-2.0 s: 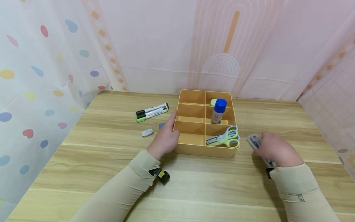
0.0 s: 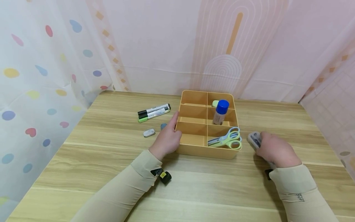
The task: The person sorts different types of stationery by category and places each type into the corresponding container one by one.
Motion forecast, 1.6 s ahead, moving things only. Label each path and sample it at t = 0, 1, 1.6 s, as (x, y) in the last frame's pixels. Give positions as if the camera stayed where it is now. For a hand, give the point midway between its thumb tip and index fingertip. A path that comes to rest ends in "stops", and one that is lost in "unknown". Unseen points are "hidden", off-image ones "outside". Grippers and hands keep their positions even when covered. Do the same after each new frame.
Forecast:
clear plastic stationery case: (260, 148) (261, 116) (252, 96)
right hand: (252, 145) (253, 117) (243, 98)

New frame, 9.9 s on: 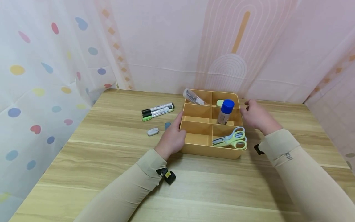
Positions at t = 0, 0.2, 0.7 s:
right hand: (234, 106) (232, 109) (230, 118)

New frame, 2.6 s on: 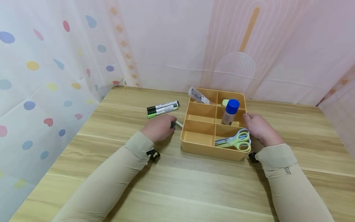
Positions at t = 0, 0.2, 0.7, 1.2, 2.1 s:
dark blue-gray eraser: (173, 125) (173, 124) (173, 124) (172, 120) (189, 108)
left hand: (167, 125) (167, 125) (166, 125) (166, 120) (184, 109)

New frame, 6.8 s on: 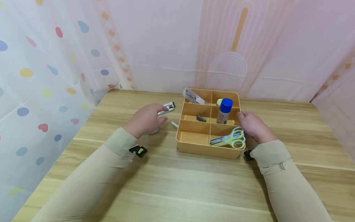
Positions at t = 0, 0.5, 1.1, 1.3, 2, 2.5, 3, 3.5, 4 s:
light gray eraser: (154, 132) (155, 131) (156, 129) (156, 129) (156, 129) (159, 126) (168, 115) (183, 107) (193, 108)
left hand: (160, 114) (153, 124) (152, 129) (151, 130) (152, 129) (155, 125) (162, 115) (180, 107) (188, 108)

